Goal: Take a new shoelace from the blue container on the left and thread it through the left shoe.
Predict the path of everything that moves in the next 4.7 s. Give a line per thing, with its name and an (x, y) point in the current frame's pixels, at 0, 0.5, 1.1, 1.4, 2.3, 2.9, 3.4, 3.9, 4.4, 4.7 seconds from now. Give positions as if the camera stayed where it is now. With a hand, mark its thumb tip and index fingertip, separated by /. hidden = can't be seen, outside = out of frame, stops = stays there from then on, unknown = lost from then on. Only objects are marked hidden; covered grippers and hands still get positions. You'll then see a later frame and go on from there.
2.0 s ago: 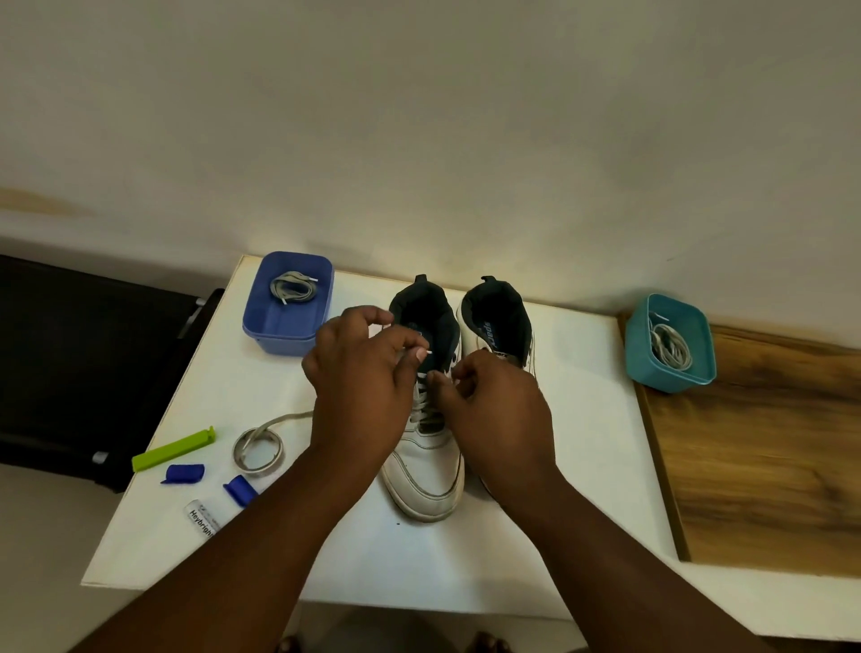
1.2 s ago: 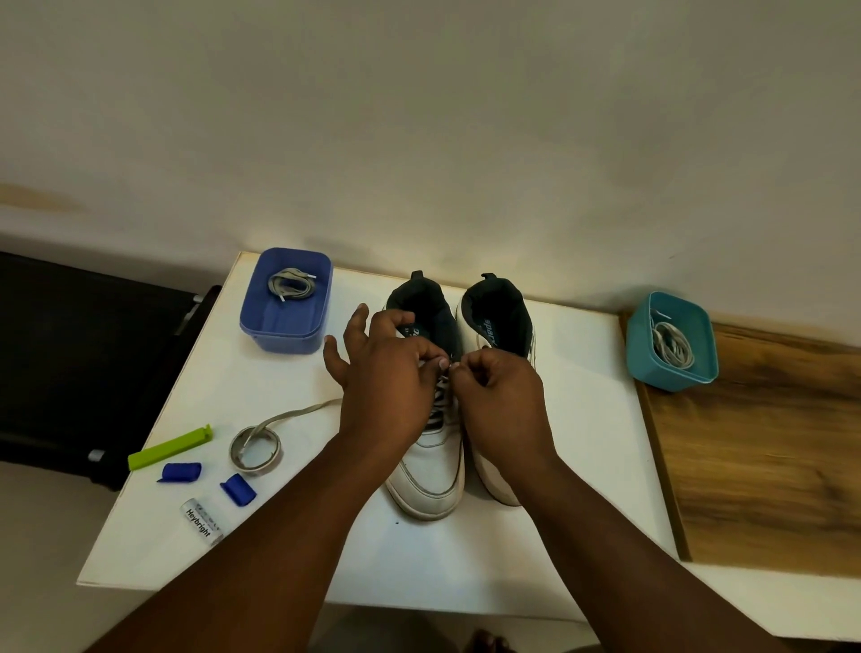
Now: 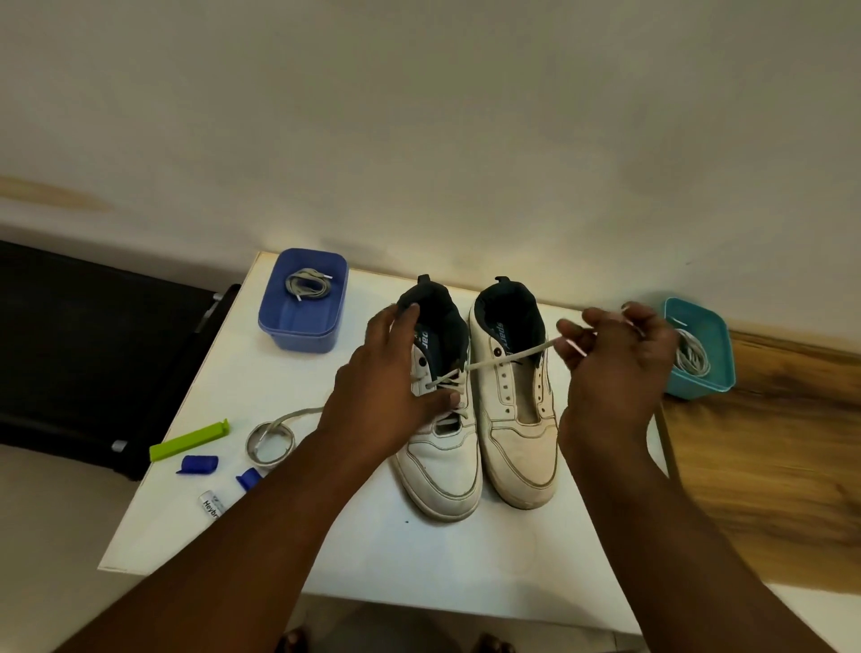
off-white shoelace: (457, 378) (412, 375) (431, 382) (440, 387) (445, 391) (446, 393) (451, 390) (441, 383) (444, 388) (433, 388)
left hand: (460, 391)/(411, 310) (399, 325)/(398, 280) (414, 376)/(395, 330) (446, 364)/(453, 353) (443, 344)/(443, 337) (444, 360)/(444, 357) (449, 359)/(443, 346) (468, 388)/(427, 319) (449, 327)/(442, 320) (422, 298)/(458, 353)
right hand: (606, 323)/(611, 311) (415, 364)/(411, 383) (447, 374)/(447, 356) (443, 371)/(448, 370) (468, 368)/(463, 371) (465, 372)/(457, 380) (543, 330)/(533, 339) (474, 368)/(479, 358) (519, 335)/(512, 316) (464, 354)/(458, 338)

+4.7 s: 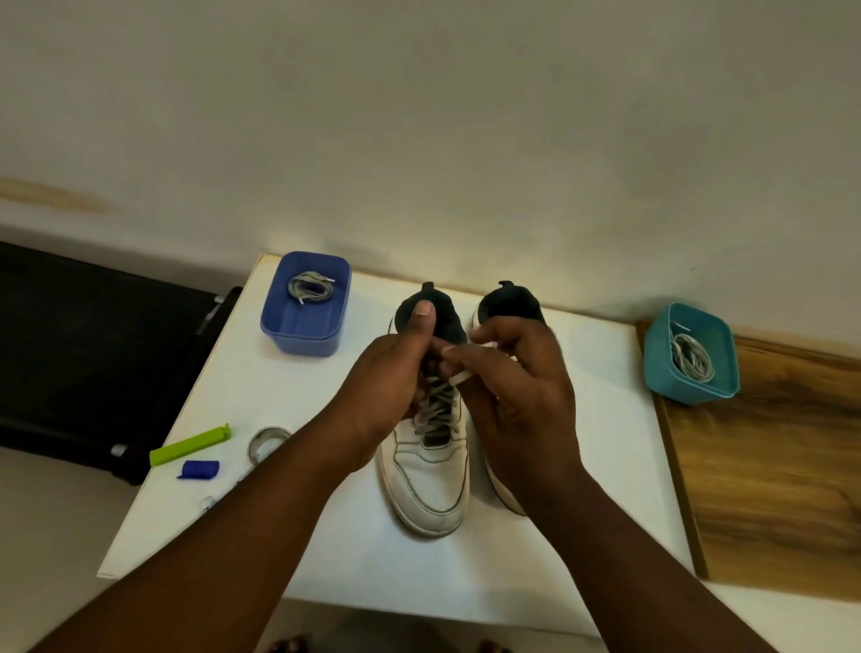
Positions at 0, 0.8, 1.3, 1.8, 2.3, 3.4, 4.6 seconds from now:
left hand: (426, 303)/(462, 358) (440, 327)/(448, 332) (395, 323)/(393, 340) (420, 359)/(415, 371) (413, 364)/(418, 365) (413, 361)/(421, 366) (414, 359)/(414, 361)
right hand: (468, 359)/(462, 343) (489, 330)/(482, 328) (505, 327)/(492, 318) (465, 351)/(453, 342) (437, 369)/(428, 359) (434, 369)/(432, 338) (547, 345)/(539, 342)

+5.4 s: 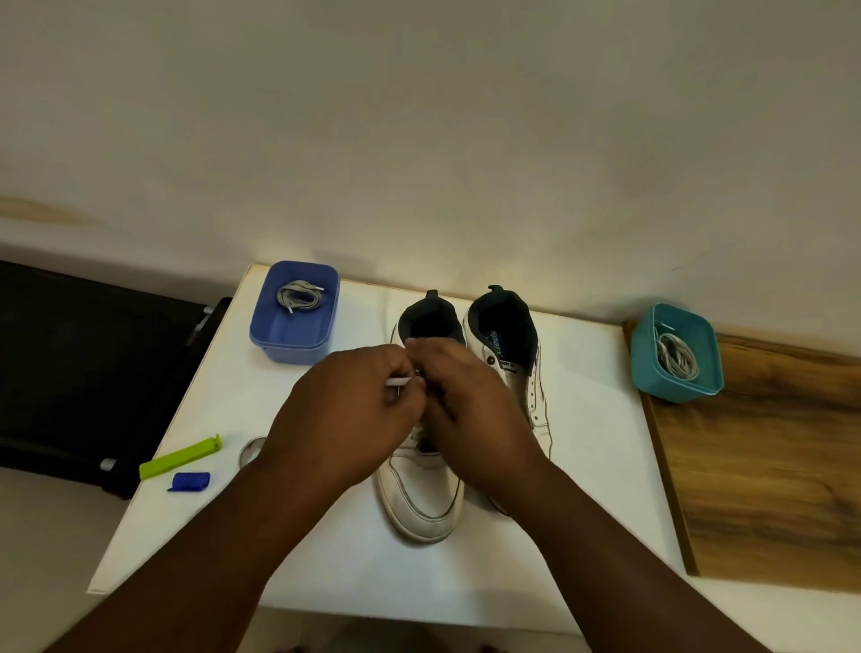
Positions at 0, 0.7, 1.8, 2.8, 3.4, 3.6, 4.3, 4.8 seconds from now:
off-white shoelace: (408, 385) (437, 384) (436, 393) (433, 394) (435, 393) (435, 394) (437, 401) (432, 401)
left hand: (413, 379)/(410, 380) (430, 371)/(433, 357) (429, 361)/(426, 366) (420, 367)/(433, 349) (424, 360)/(435, 352) (409, 354)/(421, 347) (443, 384)/(434, 347) (424, 368)/(423, 367)
right hand: (421, 386)/(401, 353) (476, 338)/(453, 340) (461, 361)/(456, 367) (465, 370)/(463, 349) (469, 365)/(456, 359) (473, 368)/(459, 367) (456, 381)/(433, 378) (445, 382)/(436, 370)

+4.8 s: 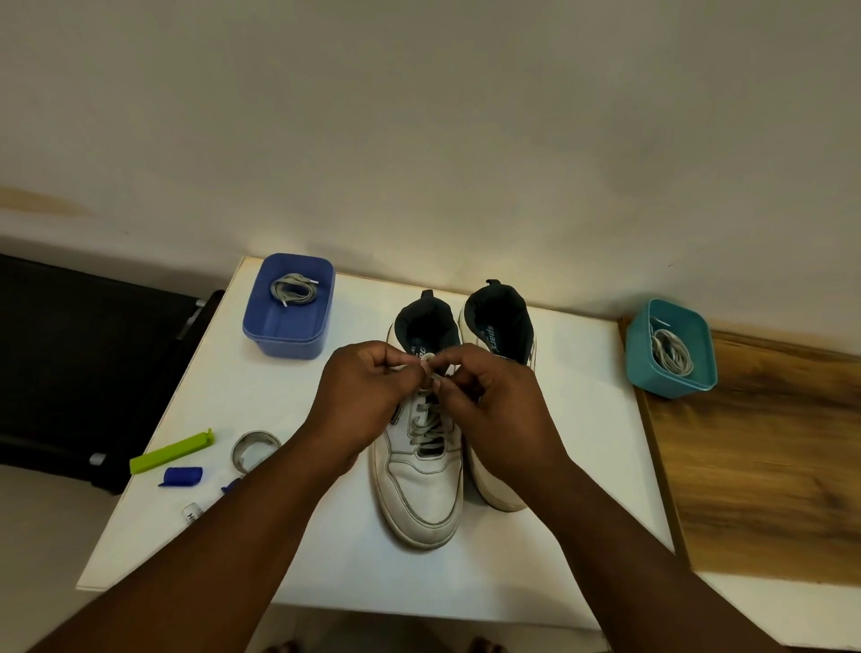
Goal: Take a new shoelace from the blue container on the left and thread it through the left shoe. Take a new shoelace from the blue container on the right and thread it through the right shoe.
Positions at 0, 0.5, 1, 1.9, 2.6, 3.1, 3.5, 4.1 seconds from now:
left hand: (421, 362)/(419, 362) (435, 370)/(438, 387) (428, 368)/(436, 388) (411, 366)/(408, 334) (405, 369)/(401, 358) (381, 367)/(381, 304) (331, 350)/(316, 302) (283, 282)/(281, 266)
right hand: (441, 377)/(432, 364) (451, 372)/(443, 382) (443, 381)/(442, 401) (446, 396)/(468, 408) (451, 392)/(455, 406) (429, 377)/(438, 360) (468, 340)/(456, 342) (487, 345)/(474, 339)

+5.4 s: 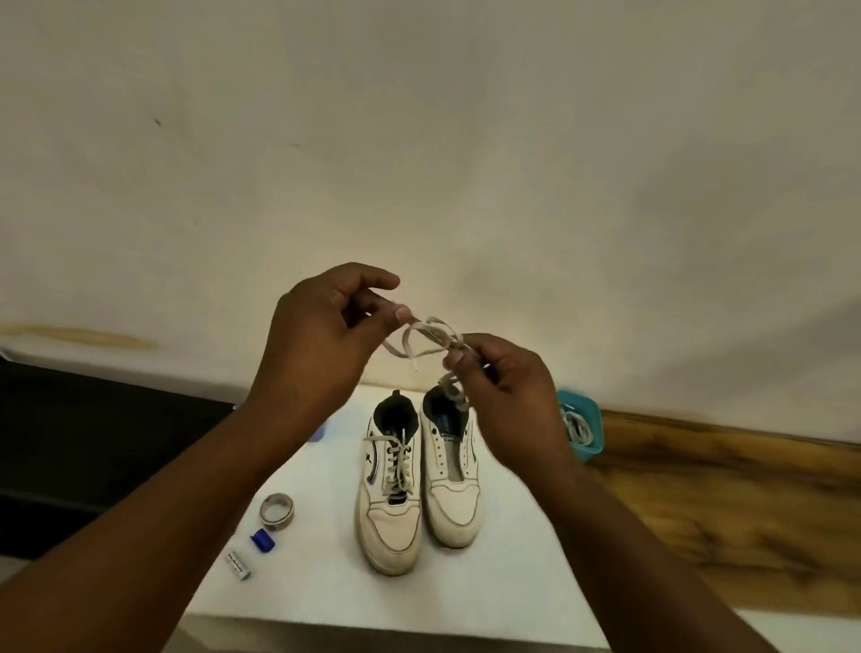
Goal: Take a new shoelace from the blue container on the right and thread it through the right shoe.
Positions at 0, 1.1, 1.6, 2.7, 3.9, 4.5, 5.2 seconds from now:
off-white shoelace: (433, 339) (631, 172) (565, 150) (553, 279) (533, 489) (528, 490) (524, 491)
white sneaker: (391, 485) (391, 485) (391, 485) (391, 485) (391, 485) (389, 470) (379, 452)
left hand: (403, 310)/(400, 284) (430, 319)/(418, 263) (516, 219)/(528, 242) (422, 288)/(435, 319) (438, 454)/(444, 482) (406, 449)/(388, 429) (439, 475)/(414, 471)
right hand: (460, 352)/(446, 359) outside outside (649, 296)/(627, 299) (456, 473)/(449, 477) (444, 462)/(441, 470) (445, 470)/(437, 474)

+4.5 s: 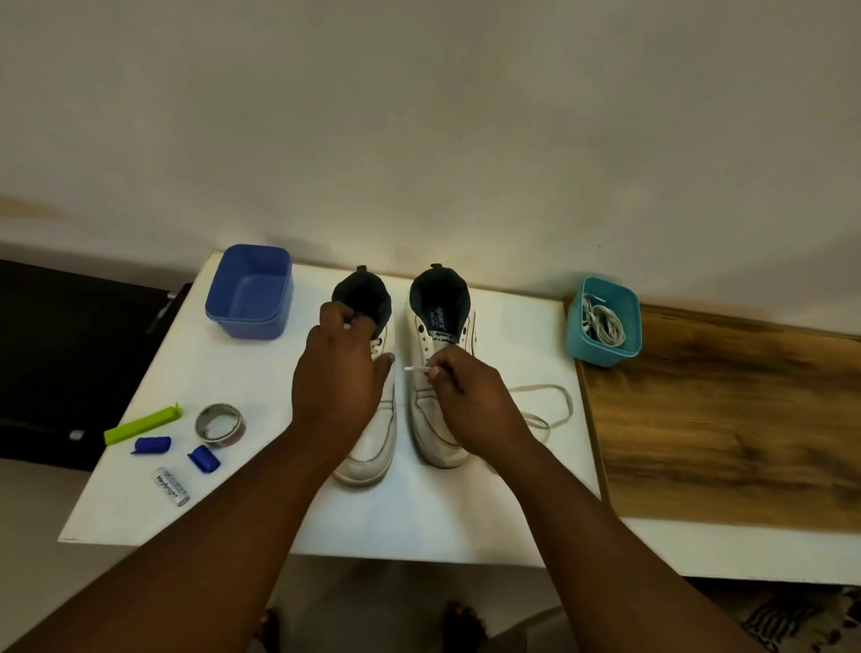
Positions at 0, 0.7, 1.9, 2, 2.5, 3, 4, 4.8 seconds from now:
off-white shoelace: (545, 404) (541, 405) (530, 415) (530, 415) (528, 414) (525, 412) (457, 343) (395, 394)
white sneaker: (363, 377) (337, 359) stops
white sneaker: (440, 366) (427, 382) (422, 383) (422, 383) (420, 383) (421, 382) (420, 387) (413, 376)
left hand: (386, 351)/(362, 325) (429, 384)/(396, 378) (396, 385)/(405, 388) (396, 386)/(404, 389) (388, 395)/(406, 392) (369, 346)/(376, 354) (404, 398)/(389, 387) (364, 318)/(389, 345)
right hand: (436, 368)/(432, 378) (437, 378)/(426, 383) (420, 394)/(414, 397) (419, 392)/(412, 395) (423, 394)/(414, 411) (432, 394)/(424, 378) (477, 325)/(469, 335) (406, 365)/(408, 365)

